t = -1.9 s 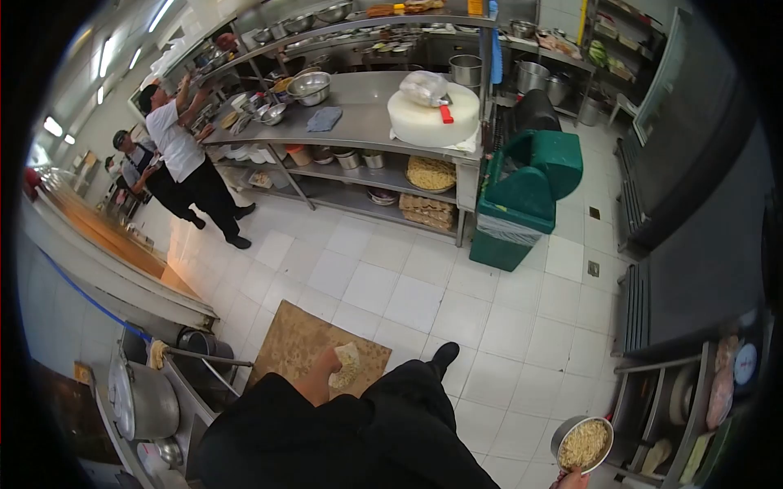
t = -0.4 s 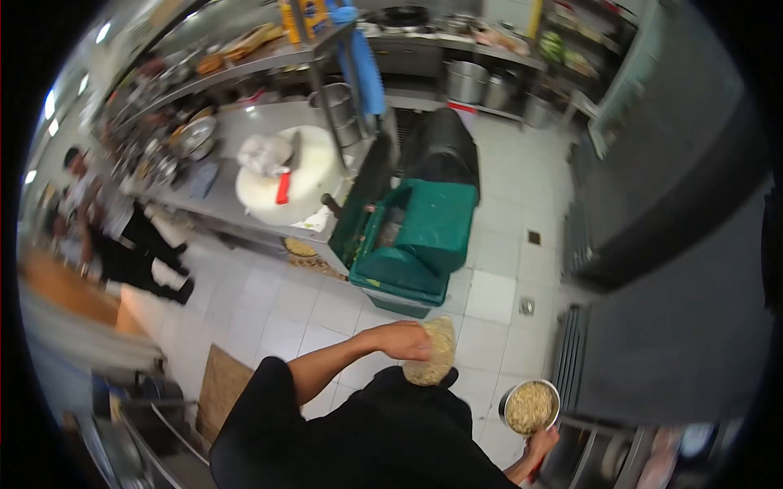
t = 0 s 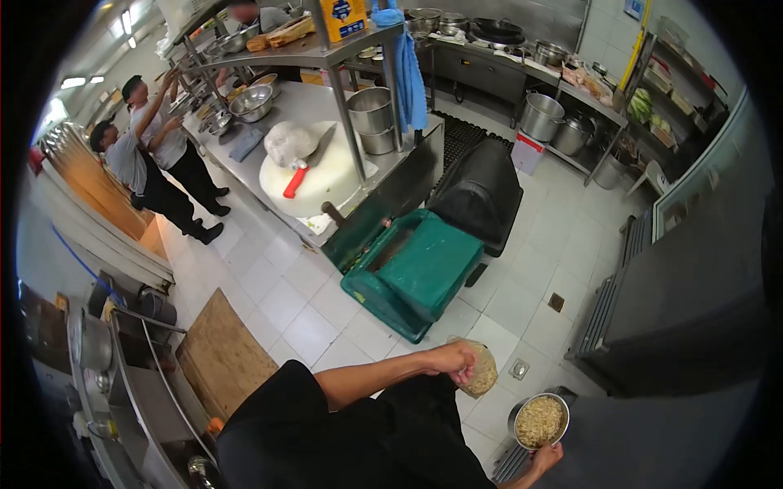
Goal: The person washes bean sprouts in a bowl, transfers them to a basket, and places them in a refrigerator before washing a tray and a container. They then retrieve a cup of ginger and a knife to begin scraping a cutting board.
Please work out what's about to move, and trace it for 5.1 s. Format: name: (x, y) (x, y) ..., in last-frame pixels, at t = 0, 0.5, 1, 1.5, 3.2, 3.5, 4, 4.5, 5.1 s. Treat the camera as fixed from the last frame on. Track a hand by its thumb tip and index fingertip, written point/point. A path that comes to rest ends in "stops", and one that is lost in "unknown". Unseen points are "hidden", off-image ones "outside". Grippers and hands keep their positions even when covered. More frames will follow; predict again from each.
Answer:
clear plastic bag of bean sprouts: (477, 369) (591, 276) (649, 176) (687, 118) (718, 136) (691, 95) (662, 74) (641, 67) (667, 80)
small steel pot of bean sprouts: (540, 421) (622, 308) (649, 246) (655, 208) (658, 205) (661, 208) (704, 205) (708, 218) (707, 214)
glass refrigerator door: (703, 165) (703, 165) (703, 165) (703, 165) (701, 177) (697, 128) (697, 110) (684, 116) (684, 103)
left hand: (476, 360)/(472, 372) (587, 286)/(587, 292) (641, 172)/(637, 171) (680, 95)/(678, 103) (734, 137)/(739, 141) (702, 91)/(709, 94) (669, 61)/(672, 56) (650, 49)/(646, 40) (671, 69)/(678, 64)
right hand: (543, 442)/(546, 438) (638, 320)/(636, 316) (662, 255)/(661, 257) (666, 218)/(665, 220) (660, 215)/(659, 216) (662, 219)/(661, 220) (705, 211)/(705, 217) (707, 220)/(706, 223) (671, 117)/(672, 117)

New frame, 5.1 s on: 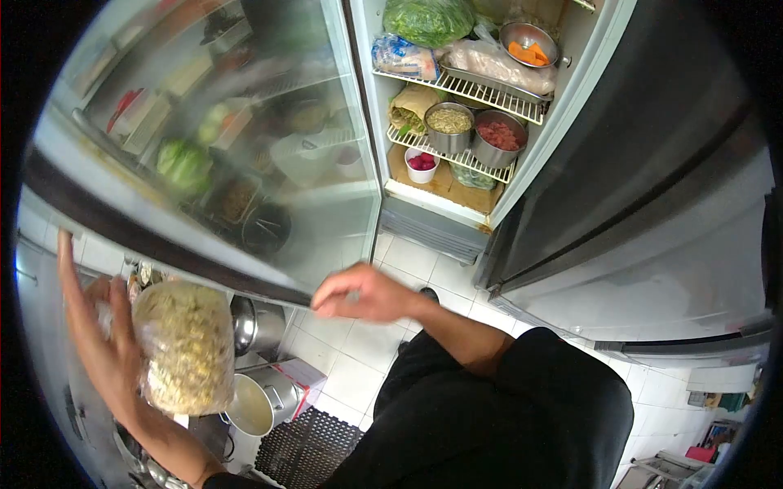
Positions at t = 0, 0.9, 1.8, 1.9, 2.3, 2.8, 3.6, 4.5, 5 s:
clear plastic bag of bean sprouts: (185, 348) (326, 333) hidden hidden hidden outside hidden hidden hidden
glass refrigerator door: (220, 153) (112, 33) (270, 64) (272, 72) (263, 68) (245, 124) (256, 121) (301, 133) (574, 308)
left hand: (109, 284)/(68, 232) (149, 291)/(74, 219) (90, 196)/(65, 209) (87, 190)/(66, 200) (82, 189)/(69, 192) (76, 191)/(72, 180) (88, 188)/(89, 170) (70, 191)/(72, 178) (645, 102)/(581, 44)
right hand: (329, 314)/(314, 292) (421, 336)/(359, 298) unknown

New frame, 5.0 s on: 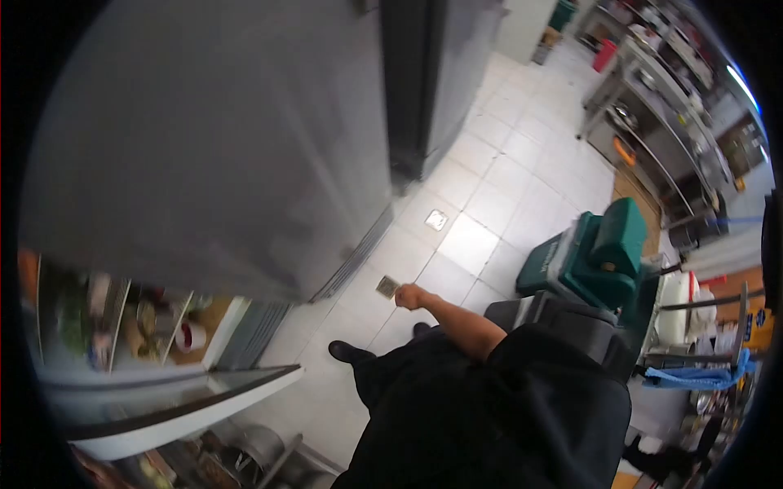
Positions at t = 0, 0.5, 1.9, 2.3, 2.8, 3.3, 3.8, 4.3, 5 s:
right hand: (397, 303)/(401, 303) (532, 237)/(529, 240) (617, 150)/(616, 153) (627, 180)/(624, 181) (665, 191)/(663, 192) (684, 133)/(683, 133) (668, 121)/(667, 119) (702, 123)/(702, 123) (679, 146)/(680, 148)

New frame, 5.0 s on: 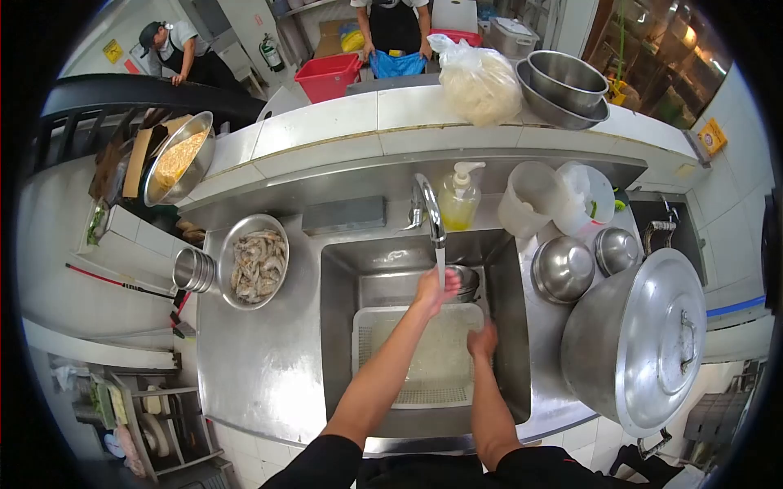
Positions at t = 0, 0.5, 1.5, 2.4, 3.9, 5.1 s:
white perforated plastic basket: (417, 356) (421, 339) (441, 345) (453, 358) (462, 338) (464, 335)
left hand: (440, 263)/(454, 273) (415, 322)/(404, 303) (458, 288)/(465, 286) (435, 305)/(462, 292) (451, 271)/(469, 259) (460, 271)/(480, 265)
right hand: (473, 331)/(485, 320) (469, 316)/(466, 308) (496, 331)/(503, 320) (498, 329)/(497, 326) (500, 290)/(492, 277) (507, 305)/(495, 283)

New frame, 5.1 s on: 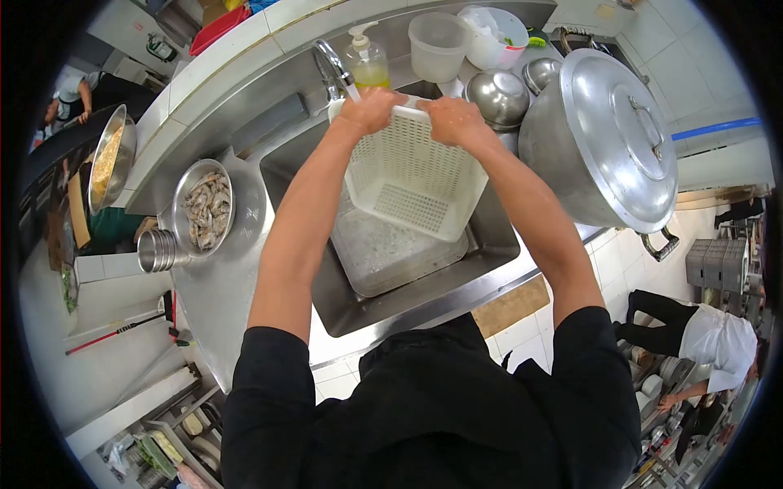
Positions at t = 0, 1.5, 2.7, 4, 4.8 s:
white perforated plastic basket: (411, 170) (377, 180) (198, 306) (254, 309) (230, 324)
left hand: (383, 112)/(402, 102) (338, 132)/(353, 112) (200, 360)/(188, 342) (216, 313)/(217, 312) (223, 263)/(227, 265)
right hand: (440, 126)/(422, 112) (404, 132)/(397, 126) (317, 209)/(323, 158) (322, 332)/(319, 321) (278, 295)/(278, 269)

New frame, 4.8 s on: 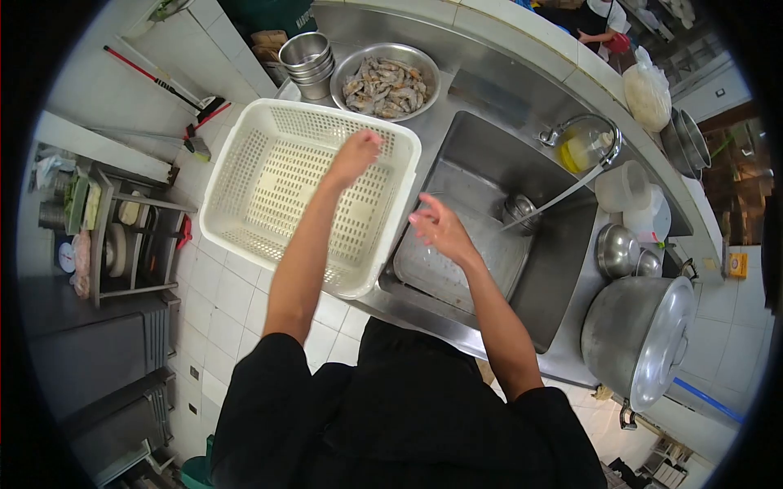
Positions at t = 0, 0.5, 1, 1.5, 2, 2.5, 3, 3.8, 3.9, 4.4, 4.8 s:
rectangular metal tray: (462, 251) (462, 251) (462, 251) (462, 251) (460, 257) (473, 252) (532, 247) (538, 223) (548, 224) (512, 236) (515, 236)
translucent plastic container: (623, 187) (623, 187) (623, 187) (623, 187) (623, 187) (623, 187) (623, 187) (623, 187) (623, 187) (617, 198) (607, 226)
left hand: (378, 140)/(378, 145) (396, 141)/(397, 139) (504, 198)/(506, 195) (593, 198)/(591, 201) (481, 253)/(477, 253) (493, 254)/(489, 255) (504, 259)/(502, 257) (548, 201)/(554, 199) (560, 202)/(562, 200) (509, 209)/(514, 200) (515, 204)/(525, 198)
right hand: (411, 219)/(418, 199) (389, 203)/(399, 174) (551, 174)/(550, 171) (510, 276)/(510, 275) (498, 287)/(501, 293) (513, 292)/(511, 291) (566, 260)/(566, 256) (591, 206)/(590, 195) (625, 198)/(627, 194) (611, 220)/(617, 218) (606, 250)/(614, 248)

